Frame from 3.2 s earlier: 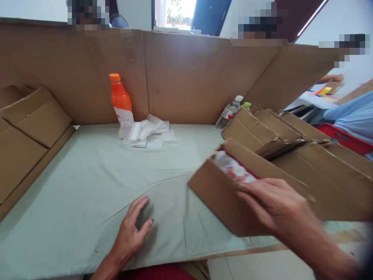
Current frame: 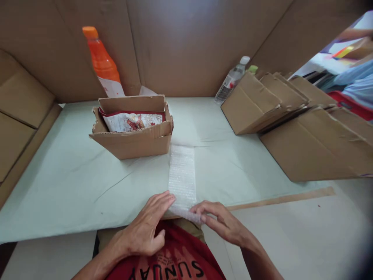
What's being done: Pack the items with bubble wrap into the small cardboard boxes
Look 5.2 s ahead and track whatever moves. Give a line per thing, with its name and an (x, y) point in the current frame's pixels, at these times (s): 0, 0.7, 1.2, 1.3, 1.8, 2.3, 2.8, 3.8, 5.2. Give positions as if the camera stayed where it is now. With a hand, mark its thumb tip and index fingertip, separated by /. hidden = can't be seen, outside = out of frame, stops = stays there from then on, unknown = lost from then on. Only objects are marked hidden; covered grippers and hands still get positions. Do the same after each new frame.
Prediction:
cardboard box with white and blue snack bags: (134, 128) (134, 128) (134, 128) (134, 128) (134, 128) (134, 128) (134, 128) (134, 128) (76, 119)
bubble wrap strip: (182, 180) (180, 172) (179, 179) (179, 176) (179, 186) (172, 189) (176, 183) (117, 119) (70, 115)
left hand: (159, 230)/(176, 199) (167, 187)/(167, 172) (166, 190)/(169, 177) (166, 188)/(168, 176) (169, 190)/(170, 176) (166, 191)/(157, 173) (158, 188)/(154, 163) (106, 145)/(75, 121) (80, 149)/(66, 141)
right hand: (200, 216)/(196, 222) (186, 202)/(181, 197) (193, 203)/(189, 195) (185, 205)/(181, 197) (190, 196)/(186, 189) (183, 190)/(177, 186) (183, 187)/(180, 186) (145, 105)/(143, 105) (95, 143)/(103, 123)

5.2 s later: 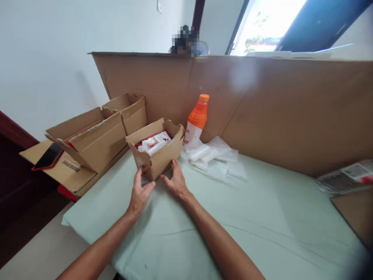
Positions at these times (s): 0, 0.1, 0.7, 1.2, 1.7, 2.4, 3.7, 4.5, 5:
cardboard box with white and blue snack bags: (156, 148) (154, 142) (148, 126) (147, 131) stops
cardboard box with white carton: (357, 214) (357, 214) (357, 214) (357, 214) (357, 214) outside (214, 193) (211, 192) (210, 185)
bubble wrap strip: (157, 146) (156, 140) (148, 120) hidden hidden hidden hidden hidden hidden
bubble wrap strip: hidden hidden hidden hidden hidden hidden (237, 159) (266, 174) (294, 220)
left hand: (153, 180)/(145, 165) (152, 170)/(143, 158) (149, 153)/(145, 145) (147, 159)/(145, 152) (182, 218)/(181, 202) (205, 240)/(203, 223) (179, 200)/(174, 190) (175, 198)/(171, 188) unknown
right hand: (160, 174)/(172, 158) (155, 171)/(168, 153) (149, 149)/(156, 143) (149, 192)/(153, 177) (334, 228)/(330, 208) outside (244, 214)/(236, 214) (274, 203)/(271, 201) (301, 265)/(289, 245)

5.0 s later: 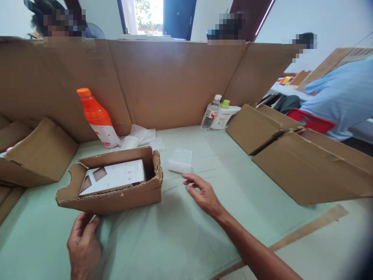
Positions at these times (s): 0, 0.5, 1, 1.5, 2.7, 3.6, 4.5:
bubble wrap strip: (181, 161) (184, 158) (179, 195) (179, 195) (174, 211) (175, 225) (166, 234)
right hand: (188, 186)/(183, 178) (173, 171)/(168, 162) (203, 174)/(197, 179) (189, 221)/(184, 208) (188, 250)/(180, 242) (191, 252)/(182, 246) (187, 253)/(182, 238)

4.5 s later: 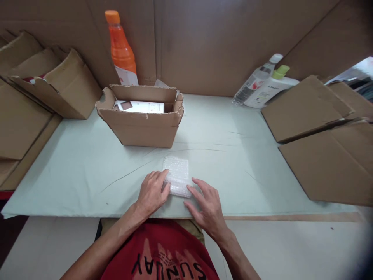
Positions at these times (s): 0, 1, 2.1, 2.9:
bubble wrap strip: (177, 176) (167, 191) (175, 97) (168, 111)
left hand: (167, 182)/(169, 171) (163, 191)/(155, 166) (149, 154)/(151, 149) (126, 147)/(122, 139)
right hand: (188, 196)/(187, 185) (176, 194)/(176, 193) (184, 87)/(184, 75) (197, 111)/(197, 109)

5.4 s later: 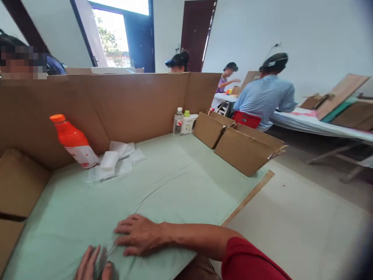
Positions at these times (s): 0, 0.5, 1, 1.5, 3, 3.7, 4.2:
cardboard box with tissue packs: (248, 149) (234, 158) (218, 168) (166, 195) hidden (112, 195) (100, 205)
bubble wrap strip: (122, 149) (122, 149) (122, 149) (122, 149) (135, 131) (169, 172) (169, 172)

